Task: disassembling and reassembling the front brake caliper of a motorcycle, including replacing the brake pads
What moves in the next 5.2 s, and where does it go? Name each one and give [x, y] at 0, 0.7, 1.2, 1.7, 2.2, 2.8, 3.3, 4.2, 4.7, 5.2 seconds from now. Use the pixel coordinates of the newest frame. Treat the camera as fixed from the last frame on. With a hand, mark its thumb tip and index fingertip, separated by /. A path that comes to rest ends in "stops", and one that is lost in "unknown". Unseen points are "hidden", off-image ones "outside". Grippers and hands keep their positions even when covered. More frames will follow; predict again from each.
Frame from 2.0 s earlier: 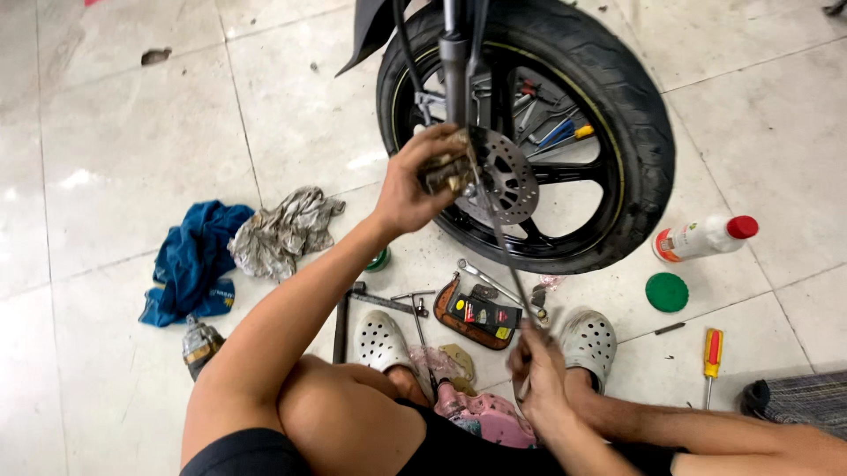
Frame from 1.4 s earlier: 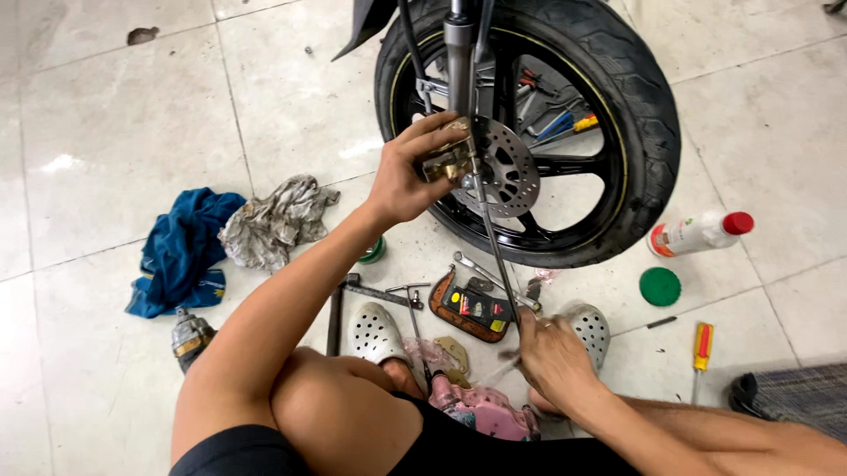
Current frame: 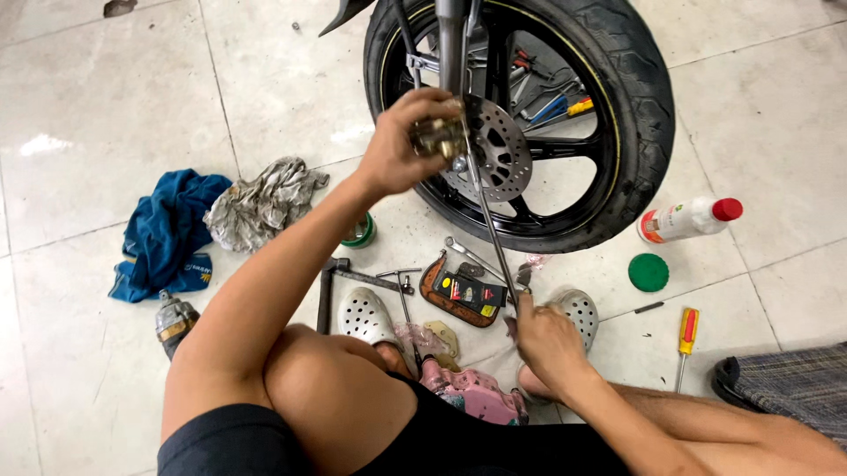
long T-handle socket wrench: [494, 235] [514, 233] [496, 229] [501, 226] [510, 224] [495, 246] [485, 239] [510, 240] [506, 234] [522, 221]
gold brake caliper: [438, 135] [443, 139] [439, 128] [449, 137] [432, 125] [445, 143] [457, 143] [447, 136] [463, 150] [440, 129]
left hand: [451, 157]/[458, 117] [457, 155]/[458, 116] [448, 150]/[453, 106] [454, 167]/[464, 126] [451, 146]/[448, 101] [451, 165]/[464, 127] [458, 170]/[478, 130] [455, 153]/[466, 113] [470, 171]/[483, 133] [457, 145]/[455, 103]
right hand: [512, 326]/[513, 307] [534, 294]/[542, 304] [511, 311]/[509, 304] [520, 309]/[527, 303] [536, 304]/[527, 301] [516, 328]/[518, 301] [472, 300]/[477, 308] [548, 306]/[549, 310] [532, 303]/[531, 306] [581, 301]/[564, 299]

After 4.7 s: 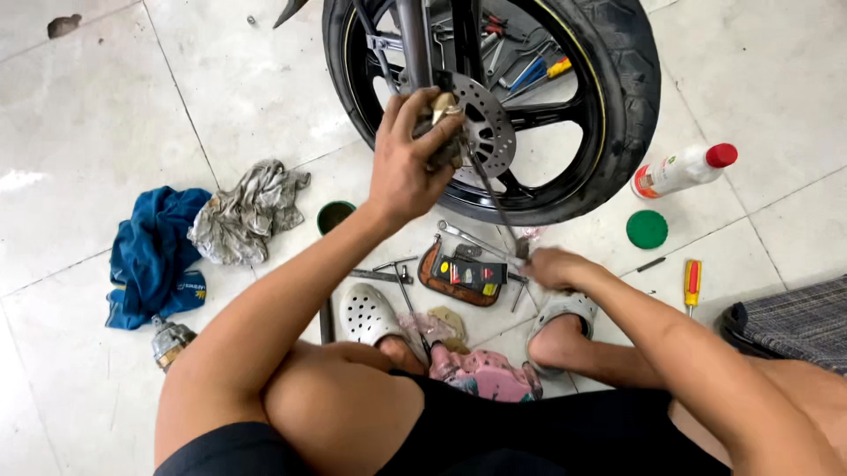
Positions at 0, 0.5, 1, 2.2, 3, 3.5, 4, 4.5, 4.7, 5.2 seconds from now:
long T-handle socket wrench: [499, 209] [514, 195] [490, 217] [498, 217] [509, 210] [491, 217] [476, 223] stops
gold brake caliper: [441, 130] [412, 110] [420, 117] [417, 113] [415, 113] [421, 127] stops
left hand: [451, 151]/[460, 108] [433, 125]/[425, 80] [430, 145]/[443, 100] [433, 131]/[432, 90] [425, 138]/[429, 94] [427, 150]/[440, 110] [425, 153]/[442, 114] [428, 157]/[445, 116] [429, 154]/[444, 117] [433, 152]/[445, 118]
right hand: [534, 277]/[533, 279] [583, 271]/[566, 271] [513, 316]/[518, 281] [523, 294]/[525, 271] [557, 293]/[556, 289] [515, 315]/[529, 272] [489, 288]/[481, 279] [483, 286]/[479, 277] [475, 286]/[486, 275] [475, 281]/[485, 271]

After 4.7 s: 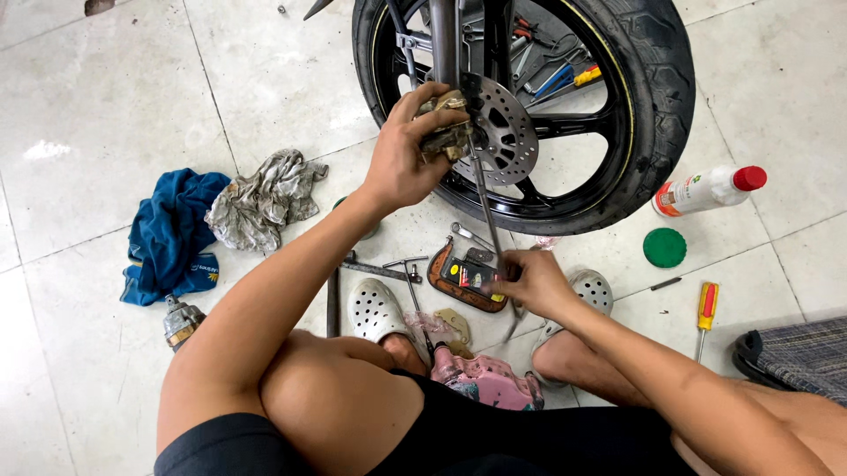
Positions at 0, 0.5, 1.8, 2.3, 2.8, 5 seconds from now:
long T-handle socket wrench: [488, 222] [489, 222] [484, 227] [484, 234] [469, 302] [441, 293]
gold brake caliper: [446, 128] [446, 127] [447, 131] [452, 144] [443, 166] [444, 163]
gold-backed brake pad: [453, 323] [453, 323] [453, 323] [453, 323] [453, 323] [463, 301]
left hand: [449, 155]/[467, 119] [453, 153]/[468, 119] [449, 158]/[469, 122] [447, 173]/[471, 140] [452, 185]/[447, 133] [425, 181]/[427, 150]
right hand: [484, 290]/[496, 280] [484, 286]/[496, 277] [488, 276]/[479, 272] [483, 281]/[488, 271] [485, 314]/[480, 309] [454, 356]/[465, 345]

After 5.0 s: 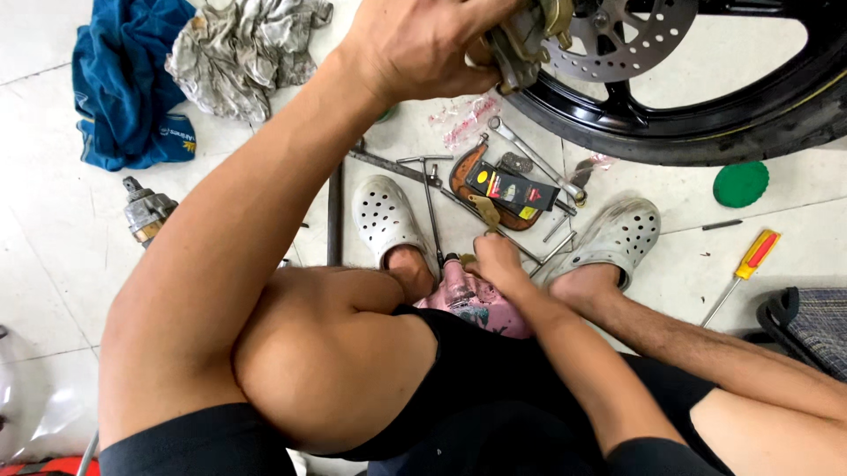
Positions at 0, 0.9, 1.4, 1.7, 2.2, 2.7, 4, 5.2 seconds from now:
gold brake caliper: [525, 37] [508, 17] [495, 25] [490, 27] [491, 20] [485, 33] [473, 45] [472, 49]
gold-backed brake pad: [487, 214] [502, 226] [502, 226] [502, 226] [486, 205] [470, 216] outside [540, 123]
left hand: [487, 63]/[505, 8] [488, 66]/outside [520, 25]/outside [531, 7]/outside [510, 1]/outside outside outside outside
right hand: [467, 270]/[479, 261] [528, 55]/[513, 22] [520, 79]/[501, 52] [484, 144]/[483, 125] [482, 236]/[492, 222] [487, 220]/[486, 204] outside [532, 109]/[532, 83]

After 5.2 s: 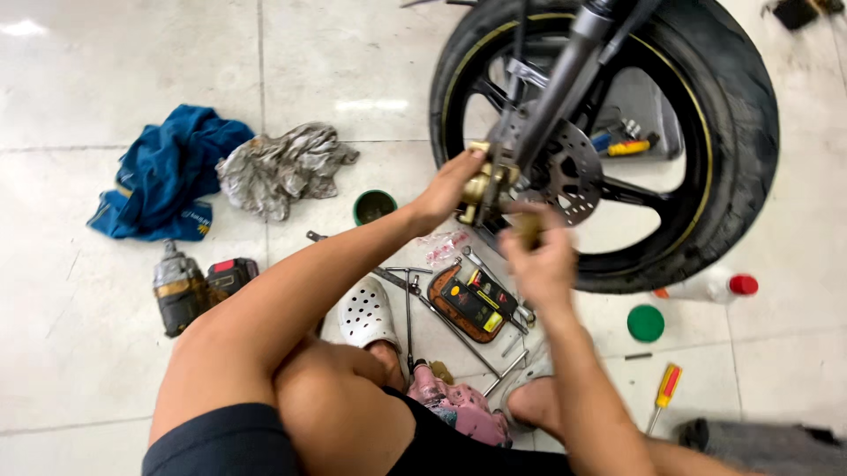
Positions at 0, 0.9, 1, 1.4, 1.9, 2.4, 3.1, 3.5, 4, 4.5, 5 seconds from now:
gold brake caliper: [484, 185] [493, 169] [502, 167] [496, 170] [492, 172] [484, 177] [481, 174] [475, 156] [473, 158] [469, 158] [440, 178]
gold-backed brake pad: [527, 229] [597, 175] [603, 152] [575, 97] [537, 107] [525, 143] [509, 166] hidden hidden hidden hidden
left hand: [493, 153]/[500, 152] [485, 122]/[501, 163] [496, 116]/[515, 176] [502, 125]/[515, 166] [496, 128]/[504, 164] [492, 126]/[510, 151] [506, 132]/[499, 157] [460, 105]/[454, 116] [439, 182]/[441, 160] [469, 182]/[464, 173] [453, 176]/[446, 179]
right hand: [516, 226]/[517, 211] [597, 151]/[573, 157] [598, 125]/[584, 134] [553, 96]/[567, 82] [512, 107]/[520, 88] [496, 152]/[504, 108] [491, 175]/[499, 135] [496, 148]/[504, 128] [504, 154]/[508, 137] [485, 170]/[501, 146] [452, 323]/[451, 326]

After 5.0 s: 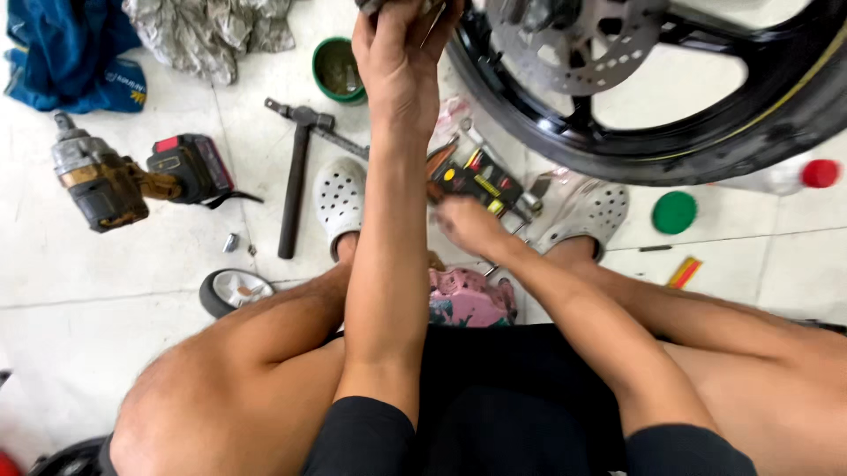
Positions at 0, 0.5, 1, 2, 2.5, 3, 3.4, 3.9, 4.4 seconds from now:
gold brake caliper: [394, 4] outside outside outside outside outside outside outside outside
gold-backed brake pad: [435, 262] [440, 250] [547, 60] [460, 10] [460, 3] [470, 23] outside outside outside
left hand: outside/[405, 6] [407, 10]/outside outside outside outside [441, 1]/outside [411, 2]/outside outside outside
right hand: [439, 215]/[439, 218] [445, 241]/[442, 233] [539, 79]/[556, 39] outside outside [468, 7]/outside outside outside outside

